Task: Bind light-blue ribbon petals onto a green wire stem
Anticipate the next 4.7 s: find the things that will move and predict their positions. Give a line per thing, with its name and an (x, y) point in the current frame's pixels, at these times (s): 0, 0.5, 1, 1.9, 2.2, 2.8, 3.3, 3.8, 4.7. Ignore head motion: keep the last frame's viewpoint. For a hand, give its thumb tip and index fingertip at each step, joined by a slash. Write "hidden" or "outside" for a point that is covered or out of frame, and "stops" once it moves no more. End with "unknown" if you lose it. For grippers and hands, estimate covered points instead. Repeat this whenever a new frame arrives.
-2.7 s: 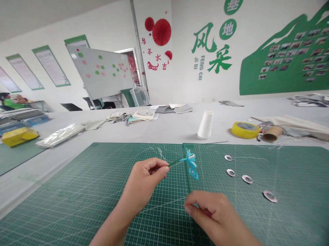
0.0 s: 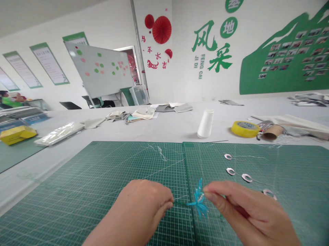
light-blue ribbon flower on green wire stem: (196, 204) (203, 182) (184, 157) (207, 235) (205, 238) (187, 196) (188, 168) (187, 161) (194, 205)
left hand: (167, 201)/(165, 217) (172, 187)/(175, 198) (166, 168)/(166, 187) (169, 221)/(164, 245) (167, 221)/(159, 239) (160, 192)/(159, 207) (164, 174)/(164, 190) (171, 175)/(171, 189) (165, 200)/(163, 217)

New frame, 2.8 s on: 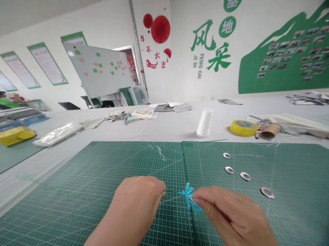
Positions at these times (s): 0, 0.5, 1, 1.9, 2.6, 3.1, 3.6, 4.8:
light-blue ribbon flower on green wire stem: (186, 194) (186, 167) (185, 160) (192, 203) (187, 165) (186, 160) (224, 223) (189, 168)
left hand: (159, 191)/(157, 206) (162, 173)/(162, 189) (169, 174)/(169, 188) (163, 199)/(162, 215) (163, 175)/(163, 191) (168, 171)/(166, 192) (188, 218)/(190, 241) (168, 177)/(165, 197)
right hand: (201, 200)/(193, 205) (195, 210)/(185, 219) (190, 199)/(189, 214) (198, 194)/(194, 204) (195, 209)/(186, 214) (193, 205)/(185, 214) (190, 192)/(192, 203) (196, 208)/(187, 215)

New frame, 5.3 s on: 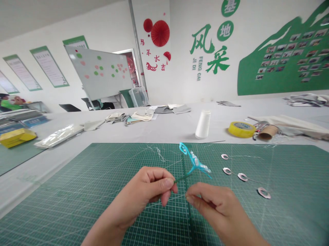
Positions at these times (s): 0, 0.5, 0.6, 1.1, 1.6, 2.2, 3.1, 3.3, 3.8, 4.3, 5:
light-blue ribbon flower on green wire stem: (194, 168) (221, 234) (207, 241) (188, 180) (188, 167) (226, 234) (189, 179) (189, 175) (197, 178) (212, 242) (187, 177)
left hand: (176, 182)/(176, 195) (173, 240)/outside (168, 230)/outside (165, 186)/(158, 202) (172, 178)/(173, 192) outside (168, 187)/(168, 202) (169, 184)/(170, 198) (177, 189)/(177, 204) (170, 231)/outside (167, 185)/(162, 202)
right hand: (188, 194)/(190, 211) (187, 201)/(190, 211) (188, 201)/(191, 212) (195, 202)/(185, 208) (192, 201)/(185, 212) (185, 208)/(186, 217) (193, 202)/(187, 212) (191, 201)/(184, 211) (187, 200)/(185, 212) (188, 206)/(192, 214) (191, 204)/(184, 211)

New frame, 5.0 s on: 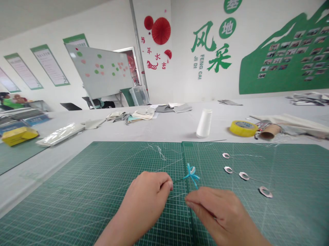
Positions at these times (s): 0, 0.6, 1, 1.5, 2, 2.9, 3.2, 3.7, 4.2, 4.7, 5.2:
light-blue ribbon flower on green wire stem: (189, 176) (195, 171) (216, 214) (203, 225) (189, 174) (186, 160) (197, 169) (212, 234) (192, 185) (189, 171) (218, 227)
left hand: (169, 183)/(163, 200) (177, 181)/(178, 194) (184, 210)/(187, 229) (170, 216)/(163, 231) (170, 180)/(163, 197) (171, 168)/(174, 180) (179, 179)/(180, 188) (177, 222)/(184, 239) (171, 188)/(166, 201) (174, 177)/(174, 189) (183, 221)/(190, 236)
right hand: (193, 202)/(186, 210) (189, 196)/(188, 209) (187, 196)/(193, 206) (189, 203)/(193, 214) (192, 199)/(188, 209) (194, 197)/(185, 201) (192, 187)/(191, 198) (190, 192)/(193, 200) (195, 203)/(187, 211) (193, 200)/(184, 207) (187, 196)/(187, 205)

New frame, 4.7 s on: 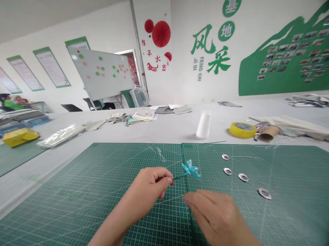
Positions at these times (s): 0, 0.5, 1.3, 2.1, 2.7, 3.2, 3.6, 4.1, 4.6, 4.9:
light-blue ribbon flower on green wire stem: (188, 172) (215, 227) (195, 193) (203, 185) (203, 219) (191, 184) (189, 173) (212, 224) (201, 214) (193, 191)
left hand: (173, 178)/(173, 189) (182, 221)/(188, 236) (170, 199)/(164, 213) (181, 192)/(183, 204) (173, 211)/(169, 226) (170, 188)/(166, 202) (174, 180)/(175, 191) (182, 221)/(190, 236) (172, 205)/(168, 222) (171, 193)/(166, 208)
right hand: (191, 201)/(183, 208) (185, 197)/(186, 206) (191, 206)/(189, 217) (187, 198)/(187, 210) (191, 201)/(195, 213) (197, 203)/(190, 217) (195, 204)/(186, 212) (188, 197)/(191, 207) (191, 201)/(193, 213) (194, 206)/(188, 219)

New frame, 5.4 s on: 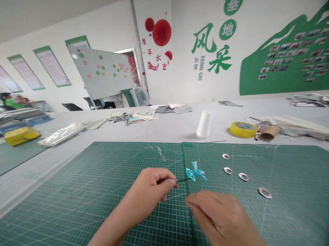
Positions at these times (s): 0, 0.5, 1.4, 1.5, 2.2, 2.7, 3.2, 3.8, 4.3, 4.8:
light-blue ribbon flower on green wire stem: (192, 175) (213, 207) (195, 183) (195, 180) (192, 164) (211, 196) (200, 209) (192, 167) (190, 162) (202, 180)
left hand: (176, 181)/(177, 192) (185, 209)/(187, 222) (173, 187)/(167, 201) (173, 184)/(170, 198) (175, 174)/(177, 184) (186, 199)/(191, 212) (172, 203)/(166, 218) (172, 175)/(173, 189) (175, 173)/(178, 183) (183, 191)/(185, 202)
right hand: (193, 202)/(185, 211) (190, 196)/(194, 207) (195, 201)/(189, 212) (196, 200)/(188, 211) (200, 191)/(191, 195) (193, 184)/(194, 195) (190, 191)/(191, 201) (196, 196)/(188, 200) (199, 191)/(191, 192) (192, 185)/(192, 196)

